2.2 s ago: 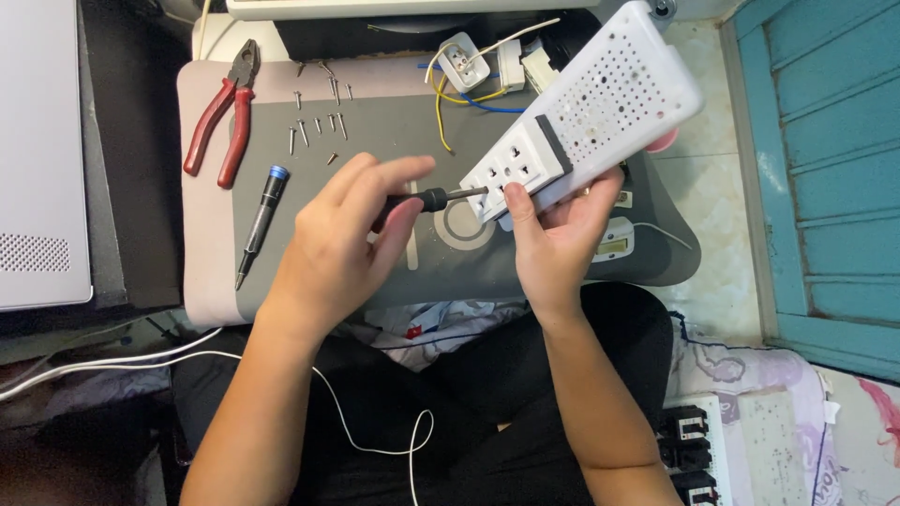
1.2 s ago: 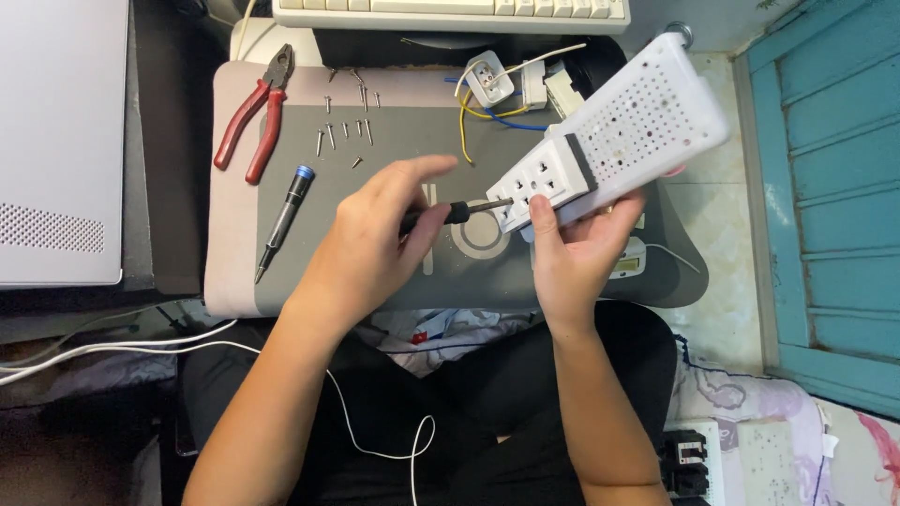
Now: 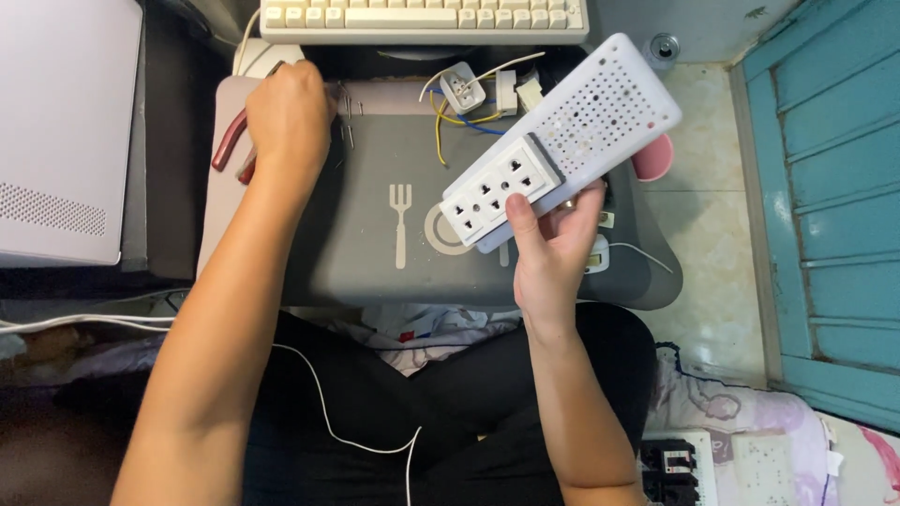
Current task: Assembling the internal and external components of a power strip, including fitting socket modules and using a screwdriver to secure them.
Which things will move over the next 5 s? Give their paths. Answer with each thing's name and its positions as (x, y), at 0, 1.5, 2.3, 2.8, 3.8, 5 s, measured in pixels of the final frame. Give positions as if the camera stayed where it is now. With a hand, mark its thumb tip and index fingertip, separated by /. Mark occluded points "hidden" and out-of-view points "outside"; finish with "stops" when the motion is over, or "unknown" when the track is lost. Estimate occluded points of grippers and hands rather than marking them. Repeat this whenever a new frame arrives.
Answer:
white perforated panel with socket module: (567, 145) (484, 163) (476, 171) (473, 172) (553, 147) (546, 148)
black-handled screwdriver: hidden (374, 225) (290, 228) (333, 230) (358, 221) (362, 210)
left hand: (318, 98)/(304, 99) (425, 213)/(424, 214) (259, 228)/(259, 219) (329, 255)/(330, 248) (371, 244)/(350, 191) (375, 229)/(369, 178)
right hand: (513, 204)/(569, 153) (447, 223)/(486, 168) (454, 225)/(481, 171) (444, 234)/(478, 174) (485, 221)/(557, 169) (479, 228)/(554, 178)

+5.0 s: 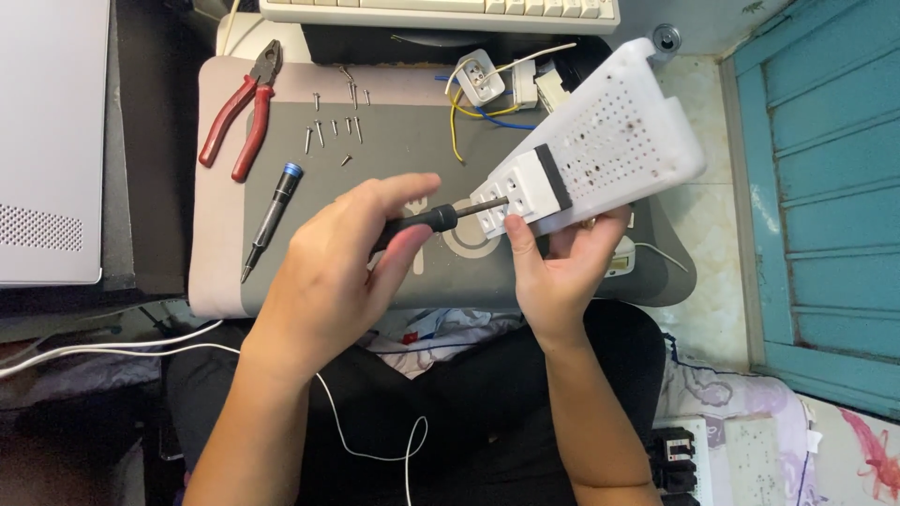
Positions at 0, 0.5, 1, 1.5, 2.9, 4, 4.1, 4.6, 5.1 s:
white perforated panel with socket module: (591, 146) (586, 144) (590, 141) (616, 142) (631, 183) (829, 200) (832, 205) (573, 175) (521, 186)
black-handled screwdriver: (429, 221) (428, 222) (429, 223) (285, 162) (231, 167) stops
small white switch with wires: (620, 257) (620, 257) (620, 257) hidden hidden (587, 240) (557, 217) (340, 195) (350, 254)
left hand: (425, 237)/(425, 182) (432, 236)/(432, 193) (427, 231)/(418, 175) (287, 182)/(288, 144) (375, 383)/(384, 391) (581, 254)/(626, 203) (567, 241)/(605, 177) (386, 187)/(346, 154) (404, 217)/(371, 221)
right hand: (512, 228)/(598, 178) (512, 226)/(584, 179) (514, 224)/(587, 179) (562, 213)/(628, 155) (701, 209)/(683, 149) (894, 242)/(885, 136) (890, 238)/(883, 125) (609, 196)/(550, 126) (552, 204)/(508, 142)

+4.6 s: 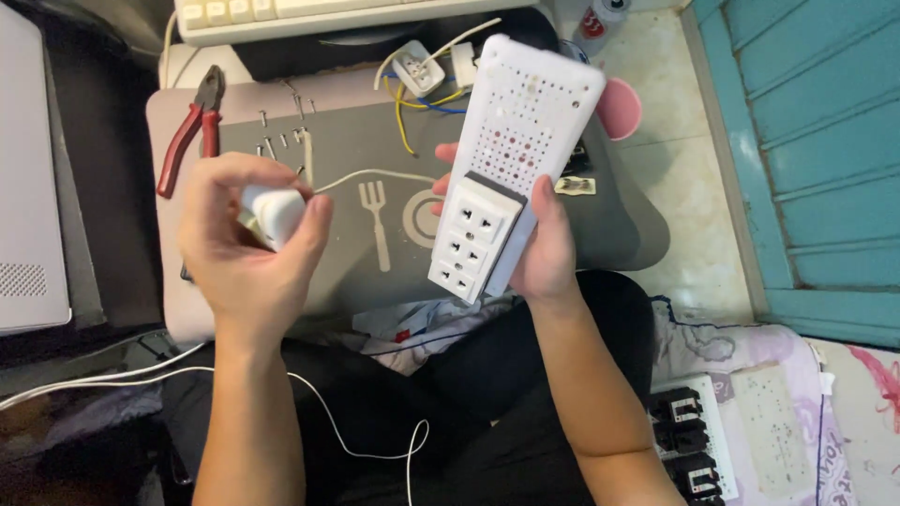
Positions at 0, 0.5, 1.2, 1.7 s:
white perforated panel with socket module: (512, 166) (467, 183) (479, 183) (479, 185)
small white switch with wires: (274, 215) (275, 267) (255, 268) (224, 247)
left hand: (327, 202)/(276, 176) (342, 228)/(300, 236) (337, 243)/(226, 225) (302, 214)/(216, 197)
right hand: (544, 182)/(486, 121) (495, 197)/(452, 143) (506, 207)/(470, 142) (499, 211)/(479, 141)

